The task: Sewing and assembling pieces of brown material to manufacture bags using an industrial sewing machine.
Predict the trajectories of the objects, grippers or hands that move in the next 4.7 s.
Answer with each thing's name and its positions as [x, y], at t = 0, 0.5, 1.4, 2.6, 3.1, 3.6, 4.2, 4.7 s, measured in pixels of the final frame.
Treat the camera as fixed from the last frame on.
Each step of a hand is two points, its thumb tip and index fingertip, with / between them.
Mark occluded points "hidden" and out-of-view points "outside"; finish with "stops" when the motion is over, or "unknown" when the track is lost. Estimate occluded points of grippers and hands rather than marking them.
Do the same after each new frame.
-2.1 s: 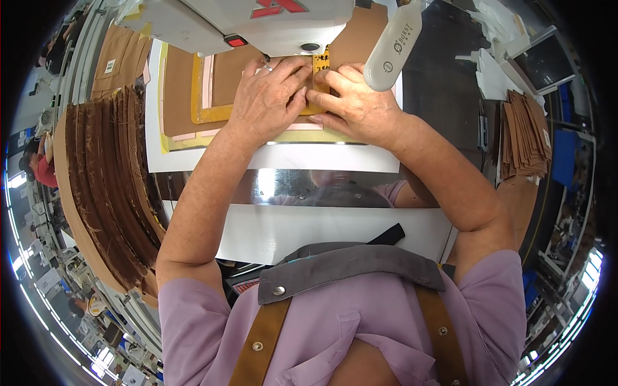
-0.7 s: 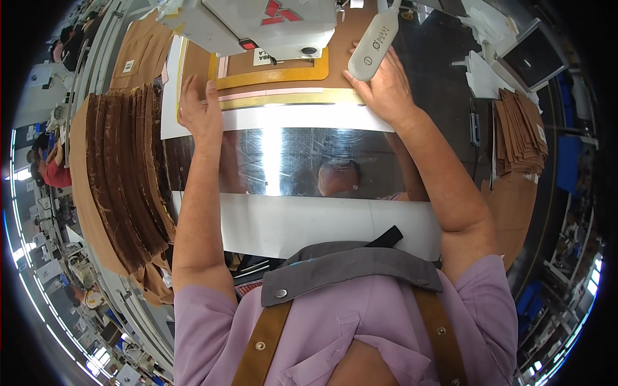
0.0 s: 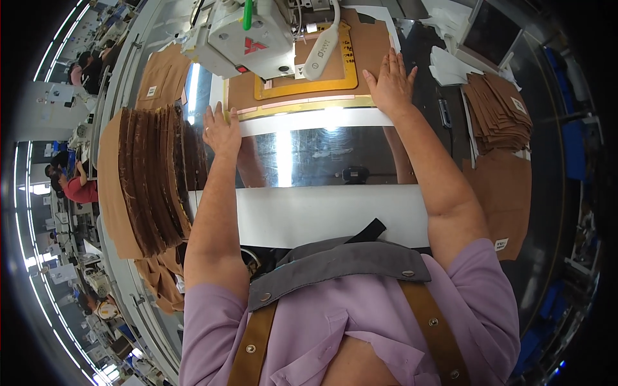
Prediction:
brown fabric panel with pocket and label: [307, 64] [333, 66] [469, 191] [505, 205] stops
left hand: [233, 110]/[217, 104] [263, 97]/[253, 93] [373, 239]/[373, 230] [268, 166]/[267, 166] [286, 161]/[285, 158] [291, 156]/[288, 155] [290, 154]/[289, 153] [302, 149]/[301, 147]
right hand: [365, 72]/[386, 56] [381, 73]/[384, 68] [538, 213]/[542, 205] [471, 73]/[474, 70] [440, 61]/[441, 62] [443, 60]/[445, 60] [444, 61]/[446, 60] [439, 61]/[443, 61]

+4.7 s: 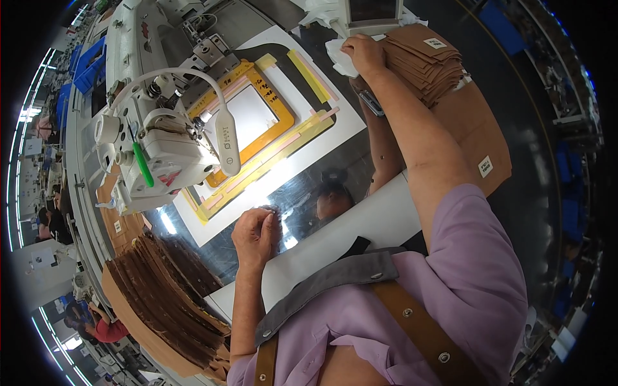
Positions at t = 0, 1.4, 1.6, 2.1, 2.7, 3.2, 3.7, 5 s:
brown fabric panel with pocket and label: [475, 137] [475, 137] [475, 137] [475, 137] [446, 149] [435, 138] [433, 137] [420, 145]
translucent white strip: [342, 54] [300, 194] [318, 189] [307, 206] [313, 216] [317, 216] [313, 215] hidden
left hand: [269, 217]/[267, 215] [279, 193]/[279, 205] [291, 199]/[289, 207] [270, 224]/[270, 227] [279, 217]/[273, 221] [284, 215]/[276, 216] [280, 214]/[275, 214] [397, 175]/[388, 189]
right hand: [341, 49]/[344, 46] [309, 188]/[318, 182] [323, 169]/[330, 163] [352, 33]/[349, 22] [505, 153]/[511, 153] [502, 155]/[500, 159] [497, 158]/[493, 166] [435, 204]/[435, 198]

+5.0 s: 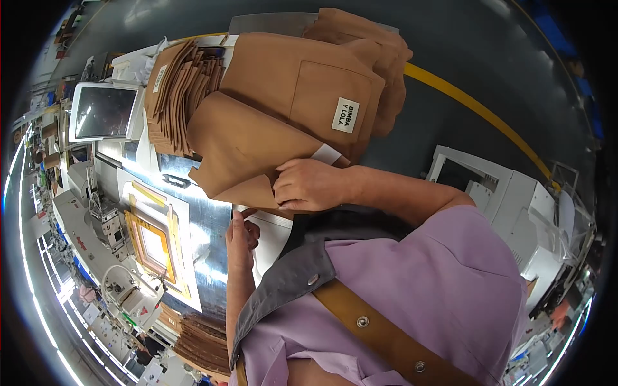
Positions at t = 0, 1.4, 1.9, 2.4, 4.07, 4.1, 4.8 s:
brown fabric panel with pocket and label: [253, 150] [249, 148] [275, 125] [290, 114] [264, 126] stops
translucent white strip: hidden hidden hidden hidden [204, 273] [202, 270] [183, 252]
left hand: [237, 212]/[247, 220] [243, 184]/[249, 203] [282, 166]/[258, 143] [286, 208]/[269, 187] [204, 289]/[206, 288] [201, 286]/[202, 285] [202, 265]/[183, 263]
right hand: [286, 210]/[282, 204] [321, 155]/[320, 145] [296, 117]/[297, 111] [348, 32]/[347, 32] [201, 257]/[206, 254] [199, 254]/[204, 250] [182, 232]/[183, 223]

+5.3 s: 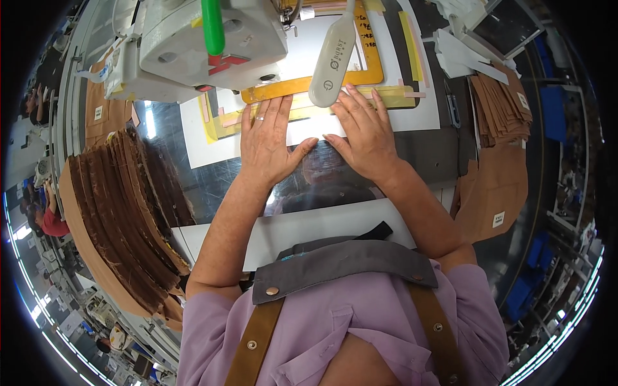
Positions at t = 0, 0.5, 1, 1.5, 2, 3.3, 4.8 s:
plain brown fabric panel: [85, 246] [85, 246] [85, 246] [85, 246] [85, 246] [106, 291] [339, 185]
left hand: [318, 140]/[286, 96] [316, 139]/[285, 97] [316, 137]/[284, 98] [318, 129]/[279, 90] [270, 137]/[238, 112] [122, 246]/[125, 240] [261, 137]/[253, 124]
right hand: [330, 137]/[332, 108] [315, 138]/[333, 93] [326, 123]/[349, 84] [331, 112]/[352, 76] [364, 87]/[397, 65] [361, 116]/[354, 106] [398, 127]/[412, 130]

